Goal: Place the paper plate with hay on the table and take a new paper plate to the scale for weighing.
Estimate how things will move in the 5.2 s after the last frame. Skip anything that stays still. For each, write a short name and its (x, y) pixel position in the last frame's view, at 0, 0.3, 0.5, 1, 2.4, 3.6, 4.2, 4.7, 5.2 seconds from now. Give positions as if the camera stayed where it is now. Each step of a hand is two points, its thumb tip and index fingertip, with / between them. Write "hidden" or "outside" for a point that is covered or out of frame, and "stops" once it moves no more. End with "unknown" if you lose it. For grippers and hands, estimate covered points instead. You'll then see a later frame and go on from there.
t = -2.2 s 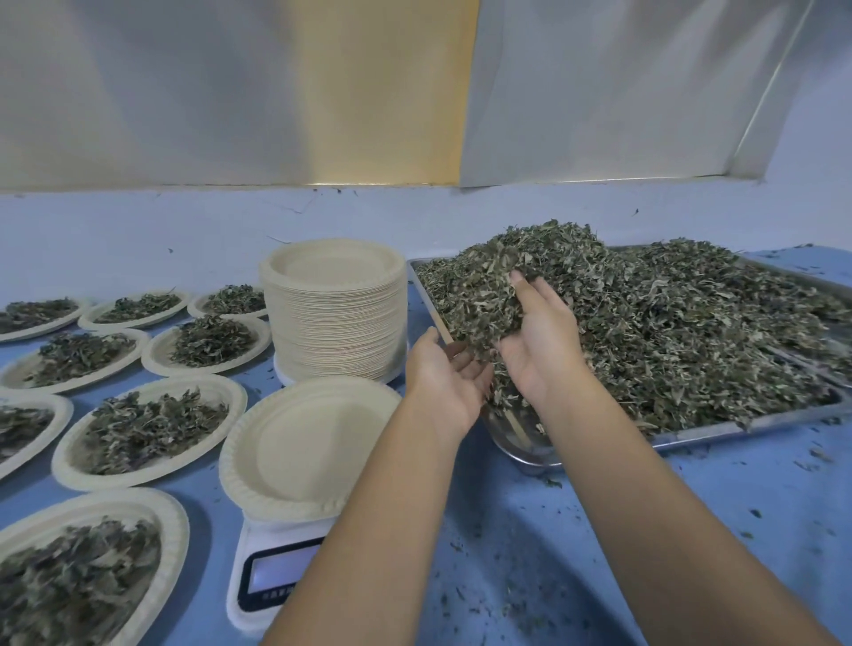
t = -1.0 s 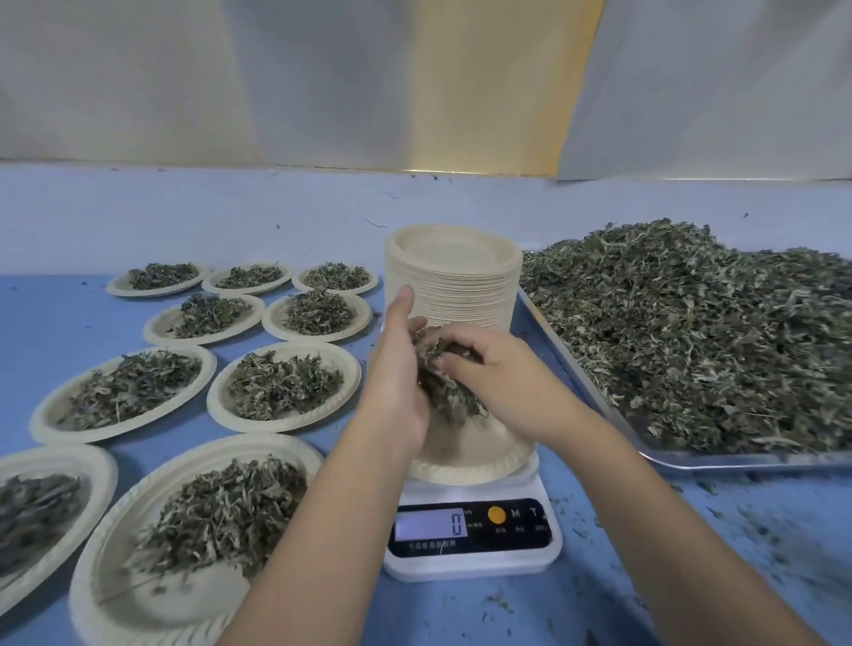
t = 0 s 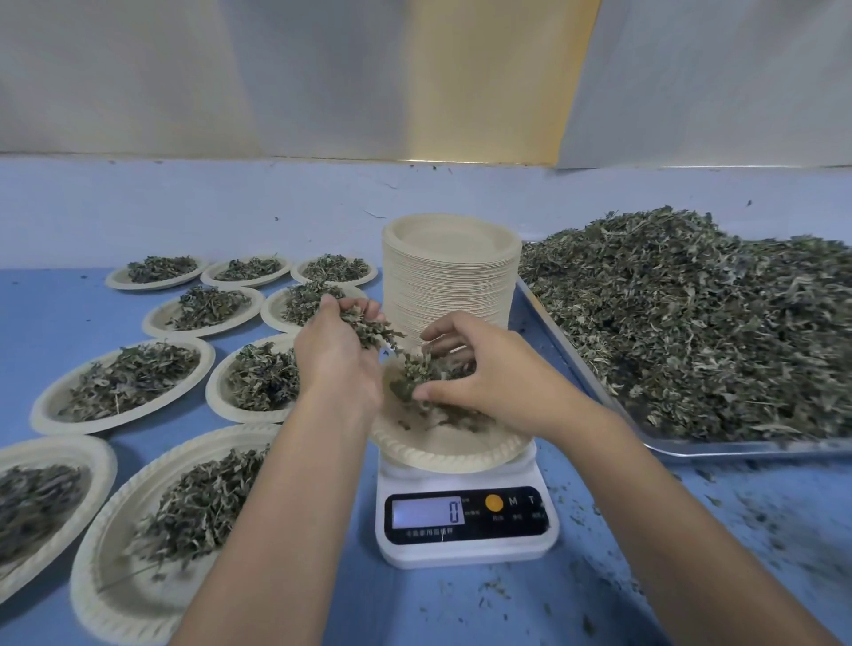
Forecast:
left hand: (329, 298)/(349, 301) (329, 299)/(350, 298) (328, 296)/(349, 295) (394, 302)/(408, 285) (370, 305)/(384, 280) (406, 301)/(435, 293) (362, 293)/(387, 284) (365, 301)/(385, 292) (375, 301)/(395, 288)
right hand: (406, 389)/(416, 335) (435, 322)/(430, 317) (462, 294)/(452, 287) (460, 280)/(442, 274) (465, 307)/(446, 308) (426, 329)/(424, 314) (467, 306)/(469, 296) (452, 335)/(452, 340) (463, 299)/(459, 293)

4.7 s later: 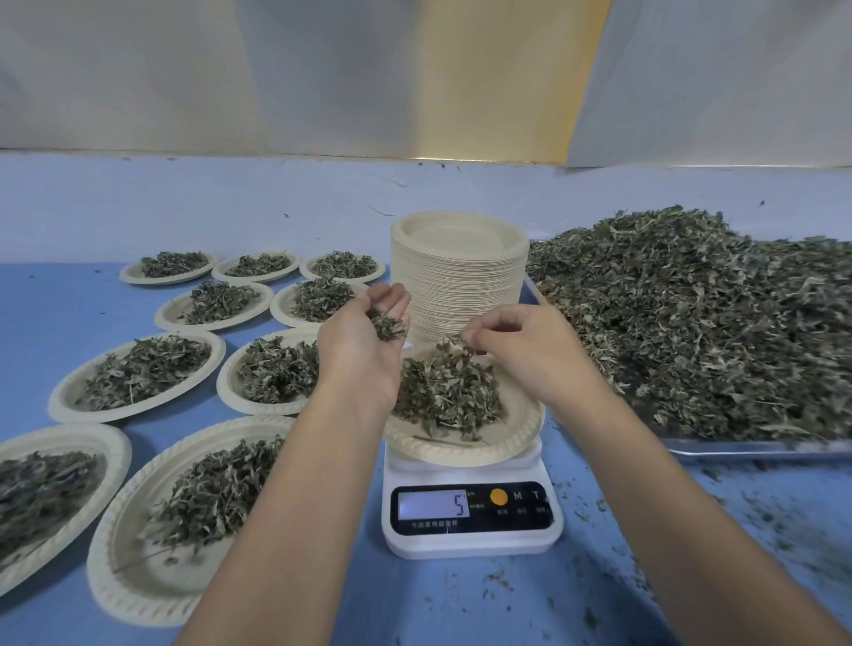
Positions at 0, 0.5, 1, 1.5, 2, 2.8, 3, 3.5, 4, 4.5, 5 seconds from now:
left hand: (373, 297)/(393, 287) (383, 297)/(403, 284) (382, 295)/(403, 281) (396, 289)/(414, 275) (425, 289)/(448, 280) (433, 277)/(473, 279) (500, 277)/(524, 269) (624, 309)/(626, 303) (636, 289)/(653, 299) (553, 268)/(577, 275) (406, 274)/(436, 275)
right hand: (458, 331)/(458, 335) (470, 296)/(466, 289) (462, 298)/(458, 297) (455, 307)/(449, 302) (420, 325)/(429, 296) (448, 312)/(461, 300) (504, 293)/(504, 282) (643, 320)/(627, 302) (626, 332)/(623, 298) (572, 297)/(558, 274) (510, 322)/(491, 304)

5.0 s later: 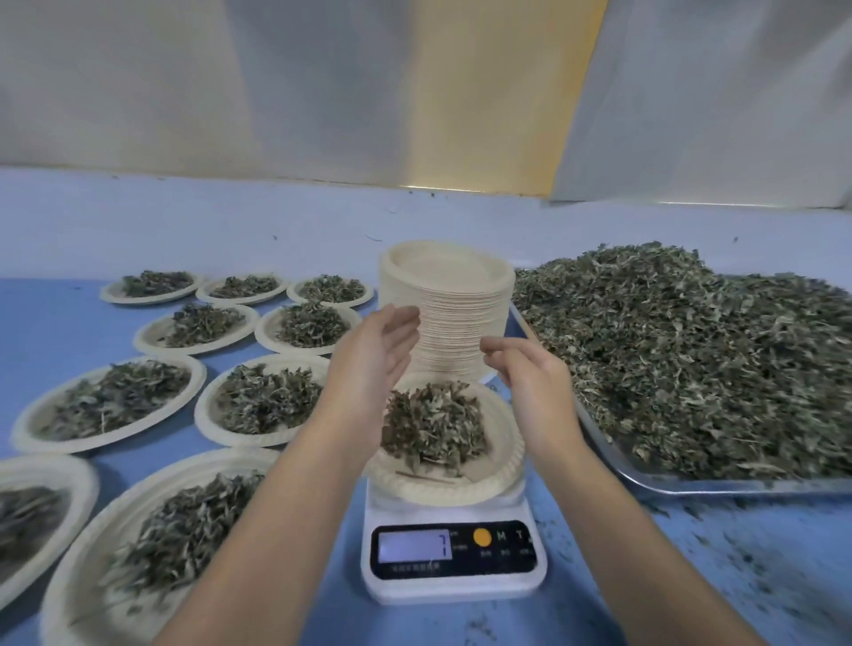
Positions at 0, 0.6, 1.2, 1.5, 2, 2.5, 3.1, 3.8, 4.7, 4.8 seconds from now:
beige paper plate: (441, 438) (438, 439) (311, 382) (182, 339) (103, 305) (53, 331) (71, 326) stops
handful of hay: (433, 425) (429, 427) (303, 370) (175, 331) (100, 301) (65, 330) (84, 324) stops
left hand: (393, 307)/(423, 308) (361, 360)/(376, 345) (250, 354)/(263, 329) (110, 333)/(111, 305) (59, 334)/(47, 340) (33, 348)/(22, 349) (47, 357)/(42, 353) (213, 292)/(219, 287) (324, 309)/(341, 290) (329, 312)/(345, 292)
right hand: (495, 355)/(477, 337) (493, 375)/(472, 357) (385, 329)/(368, 308) (255, 339)/(255, 344) (167, 306)/(181, 309) (220, 295)/(201, 299) (185, 314)/(176, 306) (270, 300)/(249, 294) (428, 277)/(425, 281) (436, 280)/(426, 284)

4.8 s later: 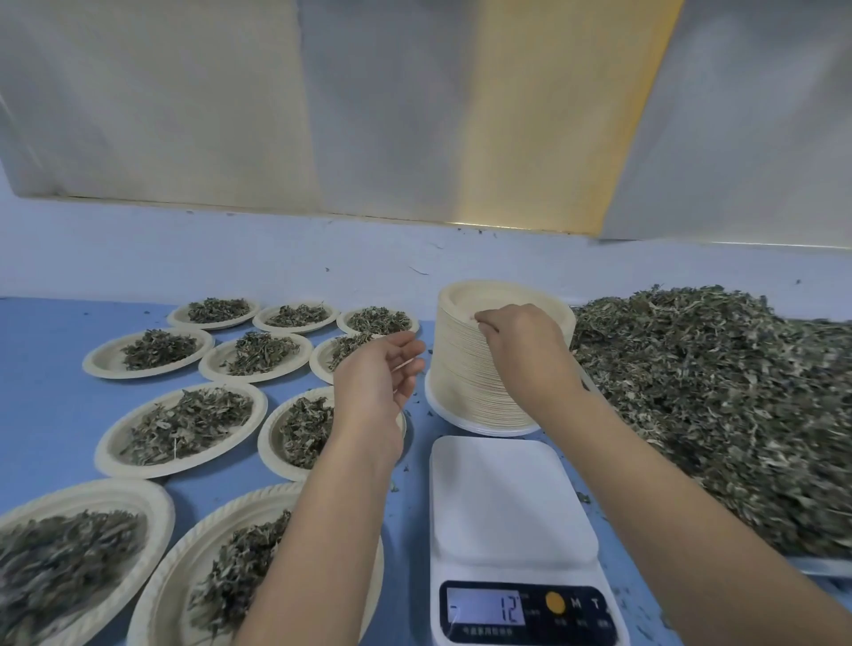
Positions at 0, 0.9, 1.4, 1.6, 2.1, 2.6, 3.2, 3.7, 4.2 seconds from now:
beige paper plate: (507, 308) (484, 278) (470, 327) (509, 369) (497, 460) (500, 484) (511, 489) stops
left hand: (397, 353)/(414, 335) (418, 339)/(434, 341) (409, 341)/(411, 336) (449, 360)/(435, 314) (408, 400)/(402, 432) (414, 429)/(409, 449) (524, 398)/(527, 422) (670, 407)/(689, 432) (651, 401)/(683, 424)
right hand: (498, 323)/(485, 325) (481, 335)/(464, 314) (525, 338)/(535, 288) (607, 341)/(612, 306) (597, 418)/(567, 415) (596, 430)/(562, 435) (665, 419)/(636, 400) (693, 476)/(736, 463) (650, 442)/(632, 422)

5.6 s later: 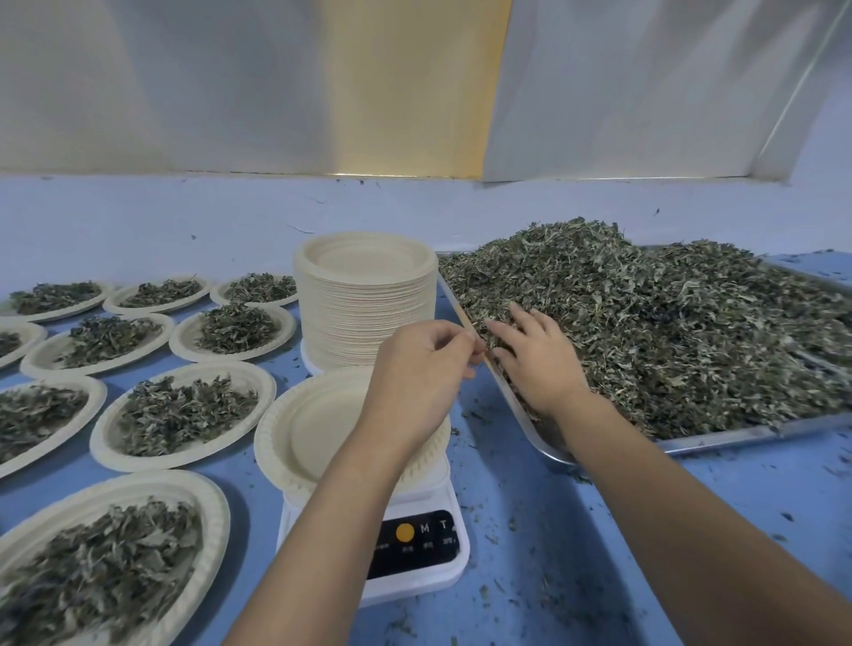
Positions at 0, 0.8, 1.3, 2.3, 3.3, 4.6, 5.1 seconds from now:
handful of hay: hidden hidden (515, 345) (524, 297) (324, 356) (318, 361) (293, 360)
left hand: (469, 326)/(495, 342) (469, 336)/(497, 351) (476, 331)/(501, 333) (461, 297)/(501, 289) (289, 302)/(329, 311) (279, 303)/(293, 304) (266, 299)/(281, 304)
right hand: (497, 342)/(488, 318) (517, 379)/(502, 358) (532, 339)/(522, 323) (535, 287)/(532, 261) (357, 299)/(347, 334) (367, 305)/(362, 312) (347, 341)/(338, 345)

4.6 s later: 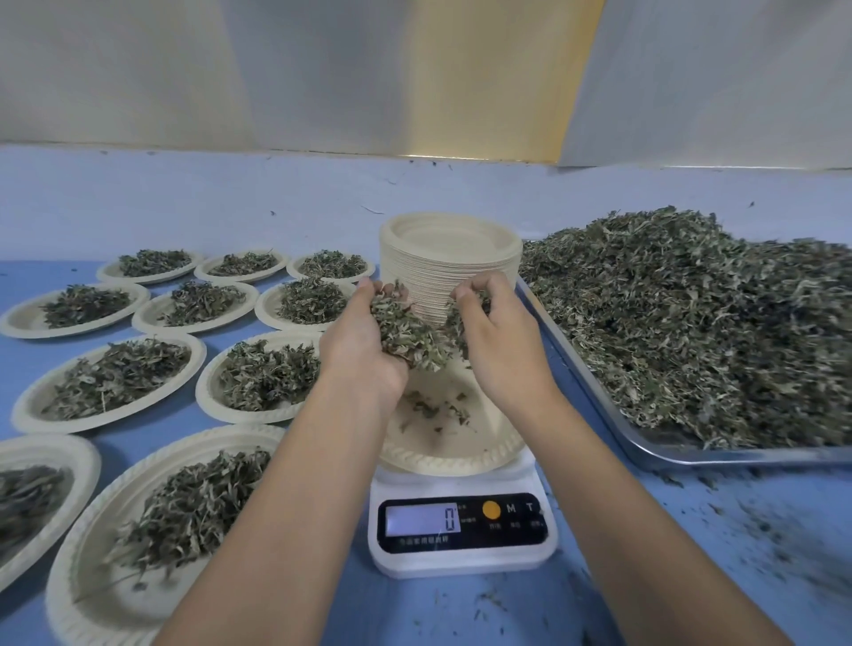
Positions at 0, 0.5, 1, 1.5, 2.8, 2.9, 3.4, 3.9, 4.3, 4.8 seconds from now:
handful of hay: (419, 333) (398, 330) (393, 330) (392, 331) (436, 400) stops
left hand: (373, 276)/(387, 278) (363, 271)/(378, 277) (358, 274)/(374, 279) (361, 279)/(375, 285) (340, 286)/(355, 292) (341, 284)/(356, 288) (355, 282)/(370, 287) (368, 280)/(386, 278) (393, 279)/(409, 277) (358, 283)/(374, 280)
right hand: (461, 283)/(454, 290) (439, 317)/(425, 322) (456, 339)/(425, 287) (448, 320)/(428, 279) (427, 317)/(415, 311) (421, 331)/(408, 323) (430, 308)/(412, 312) (392, 314)/(393, 293) (404, 329)/(398, 310) (431, 309)/(428, 302)

